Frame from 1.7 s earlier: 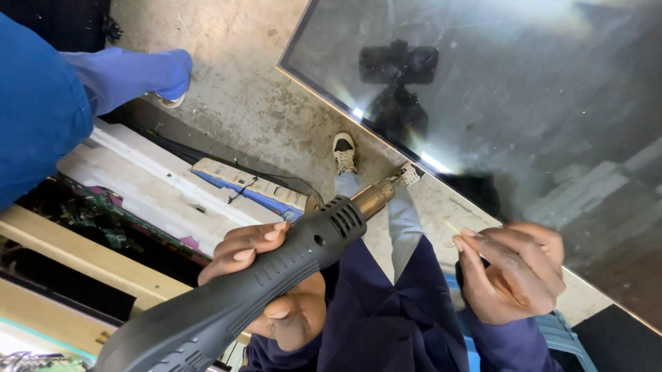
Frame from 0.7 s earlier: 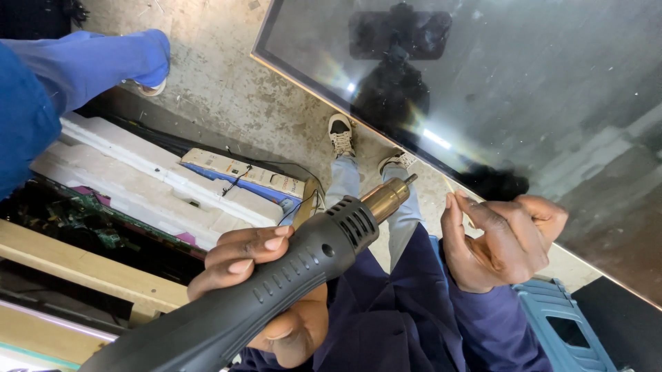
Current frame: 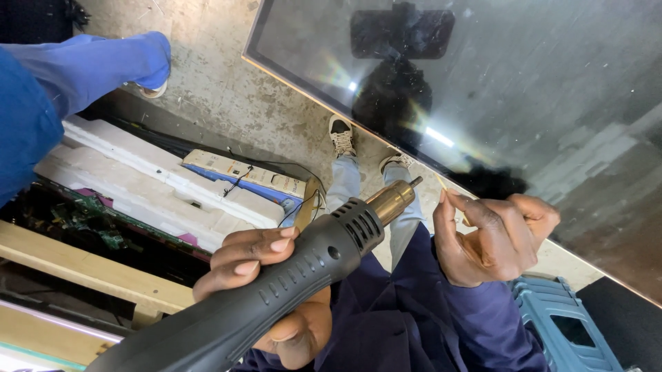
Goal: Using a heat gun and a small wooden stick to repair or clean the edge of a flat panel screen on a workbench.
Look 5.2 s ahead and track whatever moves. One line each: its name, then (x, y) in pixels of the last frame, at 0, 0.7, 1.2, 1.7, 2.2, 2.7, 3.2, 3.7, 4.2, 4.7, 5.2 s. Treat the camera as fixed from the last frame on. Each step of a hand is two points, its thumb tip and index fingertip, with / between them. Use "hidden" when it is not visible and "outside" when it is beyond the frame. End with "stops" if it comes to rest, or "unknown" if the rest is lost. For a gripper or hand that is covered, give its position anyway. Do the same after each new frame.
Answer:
black heat gun with metal nozzle: (273, 290) (275, 289) (275, 284) (279, 283) (276, 280) (270, 278) (270, 276) (273, 276) (264, 274) (249, 268) (226, 258)
small wooden stick: (444, 186) (439, 184) (443, 185) (440, 184) (432, 180) (438, 183) (435, 181) (430, 177) (436, 177) (421, 171) (406, 162)
left hand: (281, 328)/(251, 268) (281, 326)/(251, 267) (282, 320)/(252, 262) (286, 318)/(256, 262) (285, 314)/(255, 258) (280, 310)/(250, 257) (277, 311)/(248, 257) (280, 311)/(251, 256) (274, 305)/(245, 253) (259, 300)/(230, 246) (233, 285)/(210, 236)
right hand: (449, 185)/(451, 196) (443, 182)/(448, 194) (443, 183)/(450, 196) (446, 182)/(450, 197) (441, 181)/(443, 193) (443, 182)/(444, 194) (442, 183)/(442, 193) (442, 182)/(441, 189) (445, 179)/(443, 185) (434, 172)/(432, 180) (414, 163)/(414, 172)

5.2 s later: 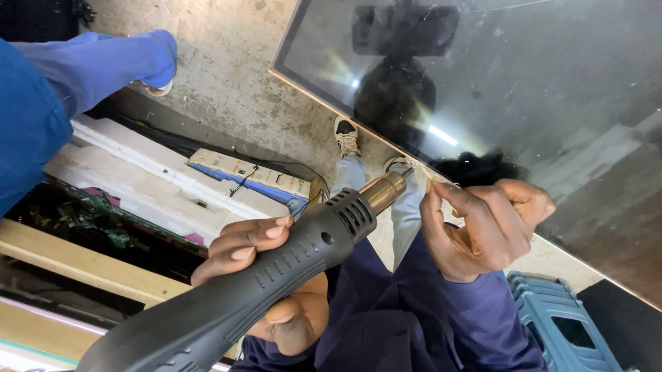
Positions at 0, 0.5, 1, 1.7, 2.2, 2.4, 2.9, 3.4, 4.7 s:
black heat gun with metal nozzle: (265, 280) (248, 280) (257, 281) (341, 282) (388, 294) (395, 296) (356, 300) (385, 297) (412, 278)
small wooden stick: (429, 177) (430, 178) (426, 175) (490, 212) (508, 227) (511, 227) (450, 258) (459, 209) (459, 206)
left hand: (275, 309)/(247, 256) (261, 310)/(231, 255) (270, 313)/(240, 257) (355, 315)/(315, 258) (406, 328)/(361, 270) (415, 330)/(365, 274) (373, 346)/(319, 285) (401, 331)/(345, 268) (450, 299)/(381, 232)
right hand: (438, 178)/(437, 186) (440, 179)/(438, 185) (438, 174)/(438, 186) (495, 212)/(496, 224) (515, 227)/(517, 234) (517, 228)/(518, 236) (459, 259)/(446, 258) (452, 218)/(437, 230) (448, 222)/(432, 220)

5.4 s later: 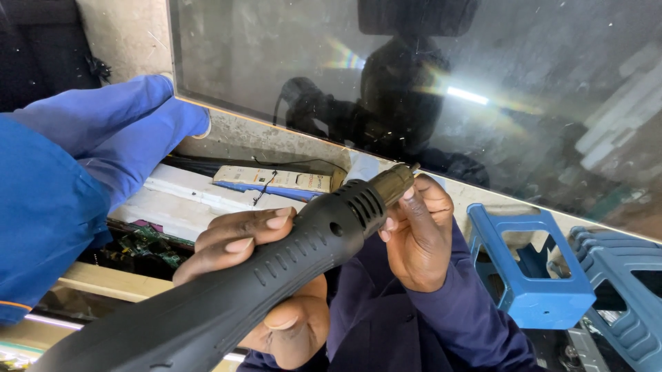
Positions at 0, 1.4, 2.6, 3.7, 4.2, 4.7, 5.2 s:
small wooden stick: (416, 177) (418, 179) (420, 185) (411, 194) (423, 198) (419, 190) (416, 183)
left hand: (285, 290)/(243, 227) (348, 220)/(306, 188) (374, 195)/(341, 176) (378, 195)/(356, 182) (381, 198)/(363, 186) (374, 200)/(359, 188) (364, 205)/(353, 196)
right hand: (409, 191)/(397, 189) (415, 192)/(402, 191) (423, 194)/(408, 195) (424, 181)/(410, 184) (434, 186)/(419, 190) (426, 187)/(411, 191) (421, 188)/(407, 193)

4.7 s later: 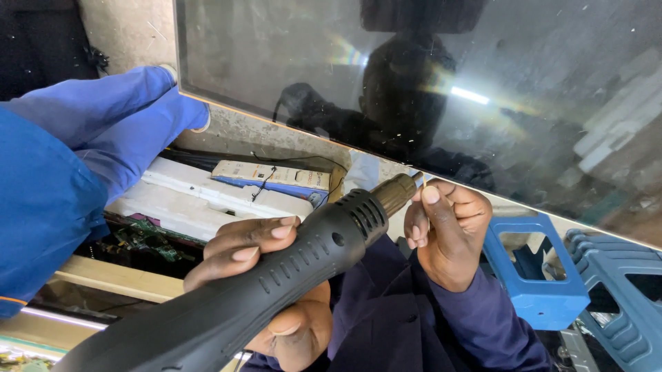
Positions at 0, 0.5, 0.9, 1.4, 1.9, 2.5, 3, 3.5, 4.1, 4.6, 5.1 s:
black heat gun with metal nozzle: (258, 286) (248, 288) (243, 287) (226, 289) (203, 290) (197, 286) (188, 287) (194, 283) (197, 278) (192, 281) (197, 285)
small wooden stick: (426, 193) (423, 186) (414, 180) (415, 180) (391, 173) (379, 168) (374, 165) (377, 166) (374, 165) (377, 167) (384, 170)
left hand: (380, 202)/(365, 190) (370, 207)/(357, 197) (364, 215)/(356, 205) (174, 96)/(169, 136) (160, 94)/(136, 144) (149, 89)/(142, 131) (139, 90)/(113, 143) (134, 90)/(109, 141) (135, 88)/(131, 130) (134, 88)/(125, 135) (147, 90)/(132, 138)
right hand: (433, 190)/(418, 194) (428, 192)/(414, 196) (419, 186)/(405, 191) (419, 187)/(408, 191) (393, 181)/(386, 184) (381, 175)/(375, 181) (375, 172)/(370, 181) (377, 173)/(372, 180) (375, 172)/(369, 183) (376, 173)/(372, 178) (387, 176)/(379, 184)

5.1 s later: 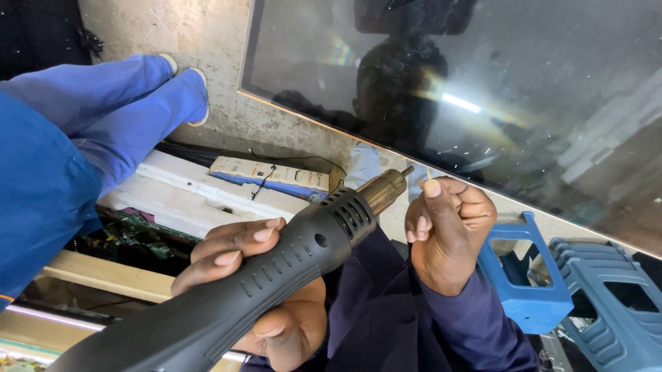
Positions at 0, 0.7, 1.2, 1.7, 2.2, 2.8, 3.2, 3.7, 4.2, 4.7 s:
black heat gun with metal nozzle: (242, 289) (259, 292) (286, 291) (294, 294) (300, 288) (305, 288) stops
small wooden stick: (429, 178) (447, 182) (472, 194) (466, 193) (474, 197) (472, 204) (474, 211) stops
left hand: (200, 84)/(179, 134) (214, 90)/(210, 111) (225, 89)/(210, 139) (234, 91)/(204, 143) (235, 95)/(212, 140) (245, 101)/(220, 108) (247, 105)/(225, 77) (243, 112)/(224, 69) (246, 111)/(223, 65) (248, 102)/(235, 105)
right hand: (433, 184)/(422, 191) (452, 191)/(440, 194) (477, 200)/(464, 203) (471, 199)/(456, 200) (477, 204)/(463, 203) (479, 205)/(465, 203) (483, 204)/(463, 203) stops

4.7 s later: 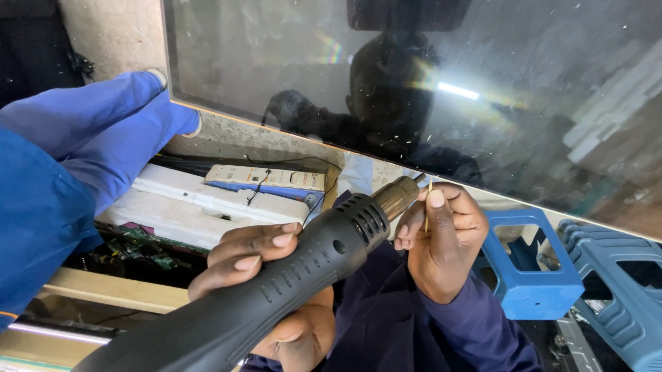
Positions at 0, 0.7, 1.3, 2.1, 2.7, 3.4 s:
black heat gun with metal nozzle: (262, 292) (245, 298) (233, 305) (182, 318) (167, 317) (143, 325)
small wooden stick: (428, 203) (442, 202) (449, 205) (419, 192) (391, 197) (371, 189)
left hand: (183, 112)/(173, 116) (184, 118)/(156, 82) (176, 120)/(146, 88) (125, 114)/(136, 127) (111, 111)/(98, 169) (91, 111)/(83, 168)
right hand: (438, 194)/(418, 199) (447, 205)/(438, 201) (419, 192)/(414, 181) (390, 178)/(375, 173) (359, 183)/(348, 177) (335, 178)/(330, 176)

